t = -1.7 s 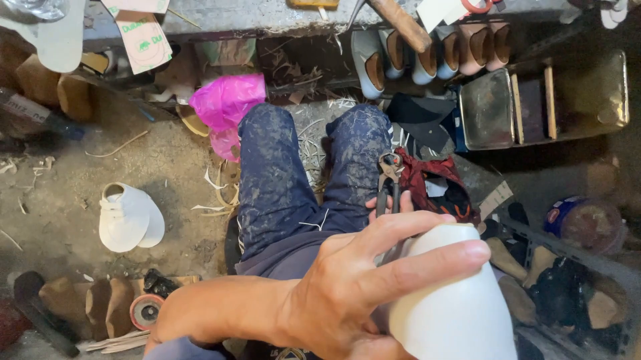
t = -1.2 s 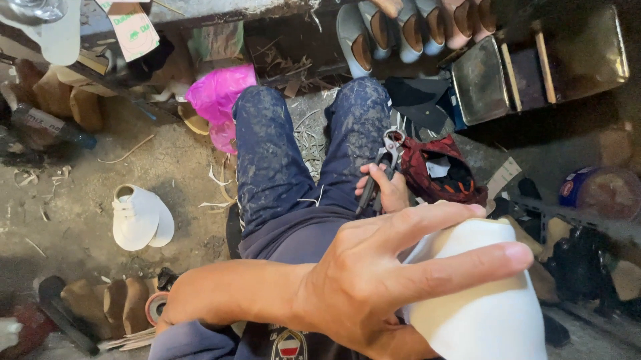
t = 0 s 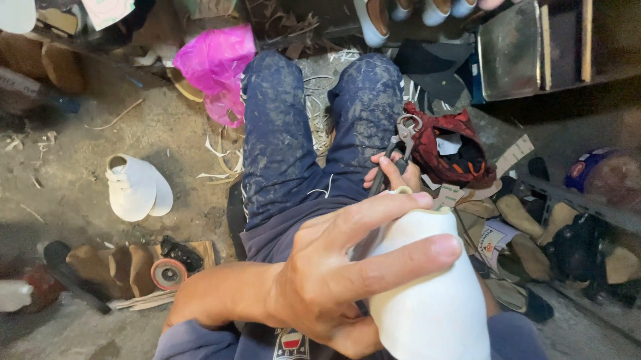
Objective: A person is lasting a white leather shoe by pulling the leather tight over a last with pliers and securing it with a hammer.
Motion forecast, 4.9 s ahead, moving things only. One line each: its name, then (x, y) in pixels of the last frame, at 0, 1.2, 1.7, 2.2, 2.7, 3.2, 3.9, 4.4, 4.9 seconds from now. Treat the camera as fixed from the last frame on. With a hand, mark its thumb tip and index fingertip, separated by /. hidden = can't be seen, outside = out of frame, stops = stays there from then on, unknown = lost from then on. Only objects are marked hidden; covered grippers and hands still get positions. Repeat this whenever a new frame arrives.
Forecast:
white leather shoe on last: (429, 295) (320, 97) (327, 102) (317, 90) (330, 114) (328, 114) (315, 152) (328, 142) (319, 132)
metal lasting pliers: (396, 152) (395, 175) (377, 164) (369, 143) (373, 170) (374, 175) (415, 204) (388, 213) (388, 213)
left hand: (402, 309)/(443, 250) (332, 126)/(296, 62) (334, 142)/(300, 66) (328, 126)/(292, 56) (340, 146)/(311, 81) (342, 135)/(306, 86) (344, 202)/(308, 156) (334, 92)/(332, 75) (317, 91)/(322, 73)
right hand: (381, 157)/(374, 161) (383, 187)/(367, 180) (368, 183)/(360, 167) (357, 150)/(355, 148) (372, 170)/(370, 165) (377, 183)/(371, 173) (392, 181)/(388, 161) (416, 24)/(413, 13) (387, 67)/(388, 62)

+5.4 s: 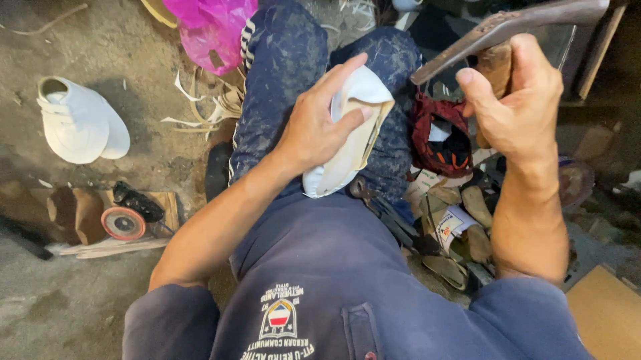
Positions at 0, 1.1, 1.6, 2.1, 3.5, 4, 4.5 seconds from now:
white leather shoe on last: (351, 132) (370, 122) (381, 107) (372, 81) (361, 123) (364, 121) (366, 120)
metal lasting pliers: (383, 210) (383, 210) (383, 210) (383, 210) (387, 168) (381, 145) (378, 158)
left hand: (369, 111)/(365, 54) (324, 145)/(341, 119) (382, 132)/(384, 57) (374, 123)/(338, 42) (377, 87)/(379, 103) unknown

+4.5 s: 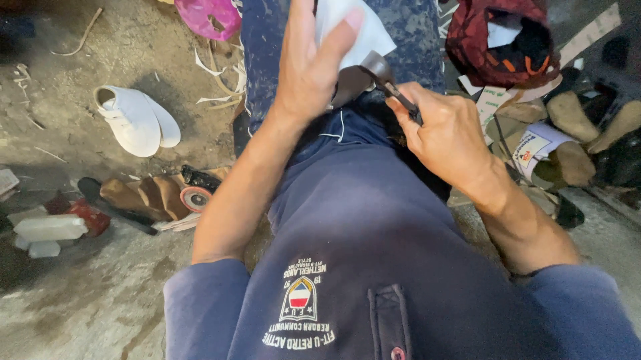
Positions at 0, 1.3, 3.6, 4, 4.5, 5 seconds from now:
white leather shoe on last: (356, 42) (340, 78) (323, 93) (316, 17) (347, 30) outside
metal lasting pliers: (393, 88) (418, 136) (418, 136) (398, 127) (427, 116) (394, 95)
left hand: (368, 28)/outside (339, 4)/outside (342, 158)/(284, 92) (370, 38)/outside (304, 75)/(315, 37) (315, 33)/outside
right hand: (394, 101)/(397, 99) outside unknown

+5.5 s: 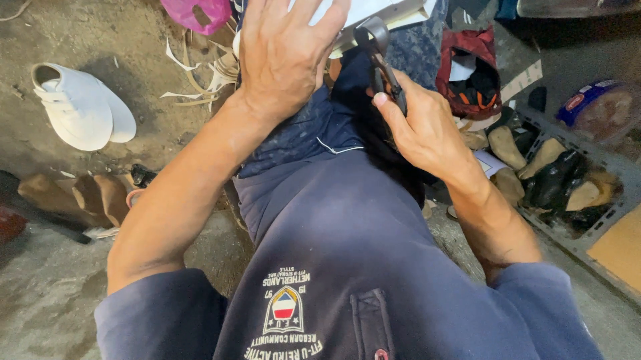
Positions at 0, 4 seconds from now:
metal lasting pliers: (383, 68) (407, 78)
right hand: (379, 97)/(375, 81) (423, 62)/(426, 29)

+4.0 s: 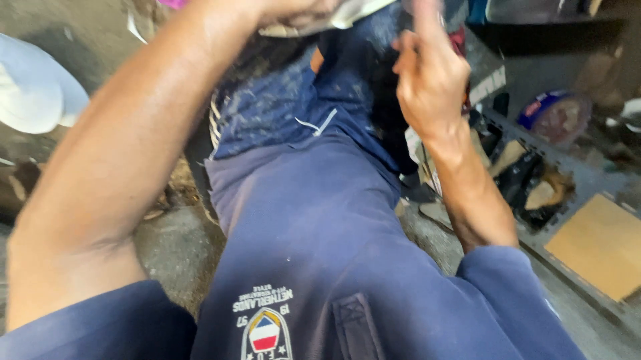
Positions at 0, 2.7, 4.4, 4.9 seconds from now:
white leather shoe on last: hidden outside hidden (340, 5)
metal lasting pliers: (413, 15) (469, 30) (357, 58) (367, 121)
right hand: (412, 35)/outside (478, 61)/(467, 46) (352, 69)/(371, 73) (361, 125)/(351, 130)

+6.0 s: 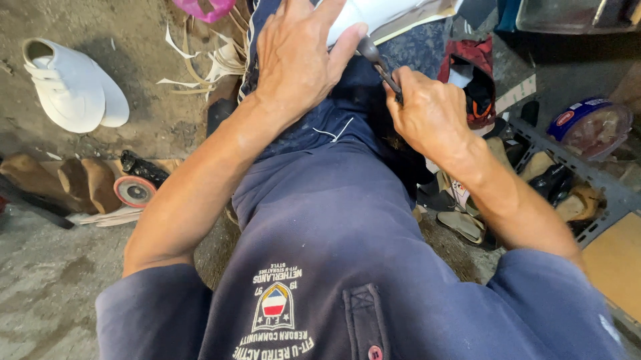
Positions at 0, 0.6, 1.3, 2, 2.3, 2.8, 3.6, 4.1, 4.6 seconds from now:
white leather shoe on last: (381, 15) (379, 15) (372, 20) (370, 15) (376, 8) (375, 23) (394, 27) (368, 28) outside
metal lasting pliers: (383, 70) (399, 46) (411, 55) (385, 65) (399, 54) (393, 76) (398, 78) (392, 149) (392, 149)
left hand: (359, 30)/outside (352, 30)/(344, 6) (351, 16)/outside (342, 10)/outside (344, 22)/outside (354, 29)/(340, 11) (372, 43)/(359, 13) (356, 19)/outside (349, 22)/outside
right hand: (389, 87)/(403, 90) (414, 74)/(425, 73) (411, 77)/(414, 61) (395, 87)/(400, 94) (410, 75)/(438, 78) (392, 85)/(403, 96) (402, 89)/(415, 90) (435, 60)/(432, 21) unknown

